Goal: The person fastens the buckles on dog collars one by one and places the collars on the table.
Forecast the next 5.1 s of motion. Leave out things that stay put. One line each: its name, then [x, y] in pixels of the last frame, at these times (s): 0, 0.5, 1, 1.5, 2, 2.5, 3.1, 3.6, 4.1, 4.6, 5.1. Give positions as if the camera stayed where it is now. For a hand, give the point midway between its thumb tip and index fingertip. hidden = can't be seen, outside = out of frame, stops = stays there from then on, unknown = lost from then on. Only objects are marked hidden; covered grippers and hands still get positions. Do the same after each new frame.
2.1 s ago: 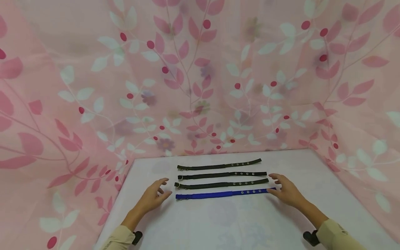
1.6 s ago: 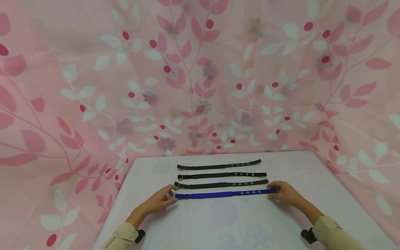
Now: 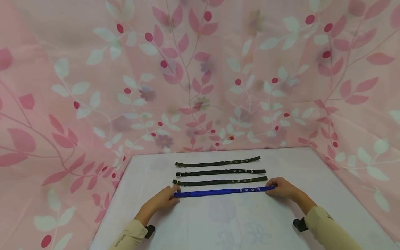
blue dog collar: [224, 191] [224, 192] [224, 193] [221, 191] [221, 197] [217, 196] [216, 197] [214, 207] [214, 201] [215, 193] [216, 200]
left hand: [178, 198] [178, 198] [177, 201] [174, 197] [176, 197] [168, 189] [168, 188] [167, 188] [167, 180] [165, 172] [167, 176]
right hand: [265, 192] [264, 193] [263, 194] [263, 192] [261, 186] [257, 190] [253, 187] [253, 180] [250, 180] [248, 177] [248, 182]

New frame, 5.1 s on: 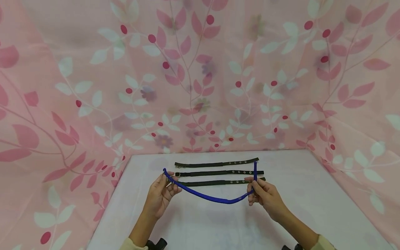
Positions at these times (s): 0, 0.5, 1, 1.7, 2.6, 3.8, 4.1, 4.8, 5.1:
blue dog collar: [216, 200] [214, 201] [214, 201] [215, 200] [214, 211] [215, 216] stops
left hand: [167, 176] [165, 173] [169, 175] [182, 173] [196, 178] [210, 187] stops
right hand: [247, 182] [245, 186] [246, 185] [239, 180] [226, 186] [218, 189] stops

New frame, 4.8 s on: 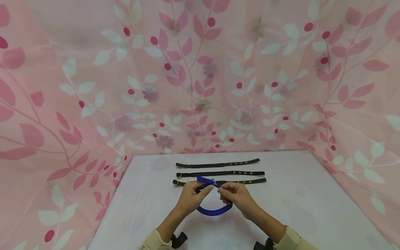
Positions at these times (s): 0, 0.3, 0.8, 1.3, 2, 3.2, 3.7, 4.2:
left hand: [213, 187] [212, 188] [212, 187] [213, 190] [217, 195] [216, 191] [215, 193] [217, 194]
right hand: [217, 192] [218, 190] [220, 188] [217, 186] [214, 189] [216, 188] [215, 188] [217, 183]

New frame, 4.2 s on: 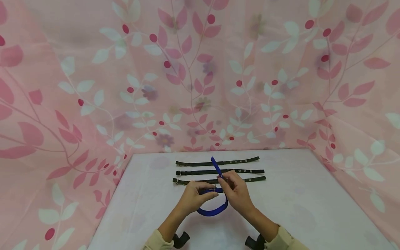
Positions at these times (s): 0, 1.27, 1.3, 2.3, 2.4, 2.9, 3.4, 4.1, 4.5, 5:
blue dog collar: [211, 213] [208, 209] [208, 209] [206, 203] [206, 202] [204, 198] [204, 193] [204, 190] [205, 190] [202, 205]
left hand: [216, 193] [211, 187] [211, 186] [209, 185] [209, 185] [208, 184] [207, 185] [208, 188] [209, 189] [203, 183]
right hand: [217, 181] [220, 176] [221, 175] [217, 182] [216, 184] [214, 186] [212, 191] [211, 192] [211, 190] [217, 187]

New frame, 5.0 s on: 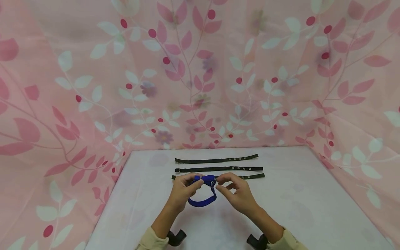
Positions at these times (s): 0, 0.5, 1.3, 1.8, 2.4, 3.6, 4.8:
blue dog collar: [202, 203] [207, 210] [208, 209] [208, 211] [210, 210] [208, 217] [208, 216]

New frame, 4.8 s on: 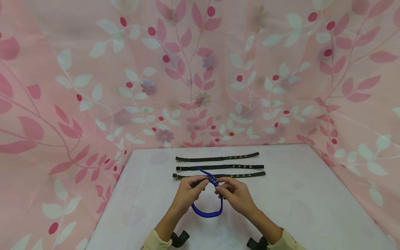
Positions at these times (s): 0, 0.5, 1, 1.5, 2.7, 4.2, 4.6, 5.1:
blue dog collar: [208, 215] [207, 216] [211, 209] [211, 209] [210, 211] [204, 205] [202, 204] [201, 207]
left hand: [208, 181] [211, 184] [209, 186] [209, 187] [212, 189] [204, 182] [204, 184] [207, 188]
right hand: [216, 185] [213, 187] [218, 182] [217, 181] [219, 177] [216, 176] [212, 186] [208, 189]

